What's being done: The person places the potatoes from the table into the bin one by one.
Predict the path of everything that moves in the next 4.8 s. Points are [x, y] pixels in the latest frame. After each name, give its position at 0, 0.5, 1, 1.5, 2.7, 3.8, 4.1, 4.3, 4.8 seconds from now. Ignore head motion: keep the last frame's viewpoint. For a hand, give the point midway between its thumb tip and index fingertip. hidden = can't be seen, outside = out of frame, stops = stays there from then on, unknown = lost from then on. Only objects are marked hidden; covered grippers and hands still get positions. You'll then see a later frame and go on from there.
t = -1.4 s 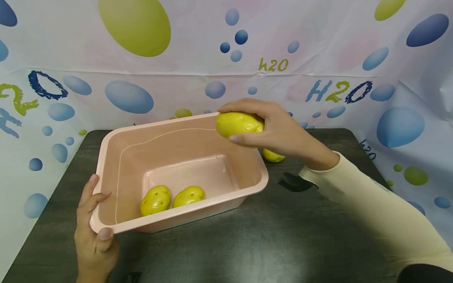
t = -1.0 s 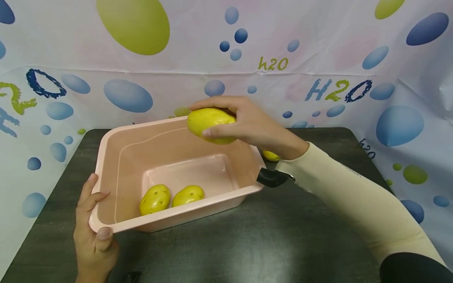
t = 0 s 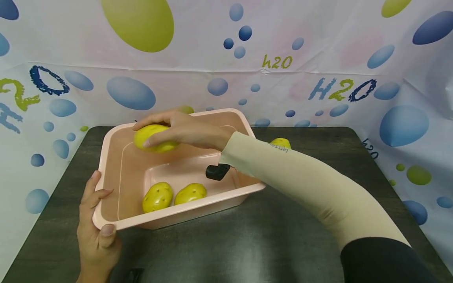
yellow potato: [156, 138] [146, 155] [150, 158] [215, 172] stops
right hand: [137, 137] [127, 156] [131, 153] [137, 147] [216, 105] [282, 117] [285, 123] [285, 127] [281, 135]

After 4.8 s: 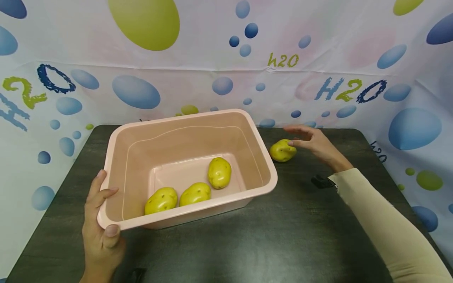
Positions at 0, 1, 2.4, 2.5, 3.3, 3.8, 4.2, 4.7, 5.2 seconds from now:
yellow potato: [283, 151] [282, 148] [288, 145] [289, 145] [292, 139] [294, 133] [294, 127] [284, 125] [262, 121]
right hand: [286, 135] [278, 147] [283, 143] [284, 142] [288, 135] [290, 128] [290, 123] [279, 120] [254, 118]

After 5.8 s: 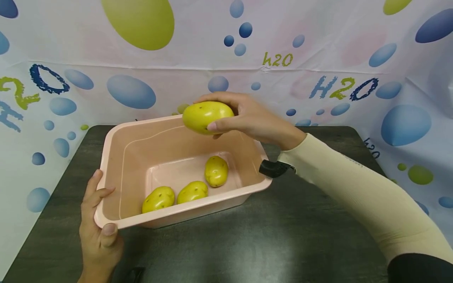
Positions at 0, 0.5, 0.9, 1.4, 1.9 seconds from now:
yellow potato: [208, 118] [178, 129] [166, 145] [167, 174] [167, 174]
right hand: [200, 116] [168, 127] [154, 146] [151, 147] [155, 134]

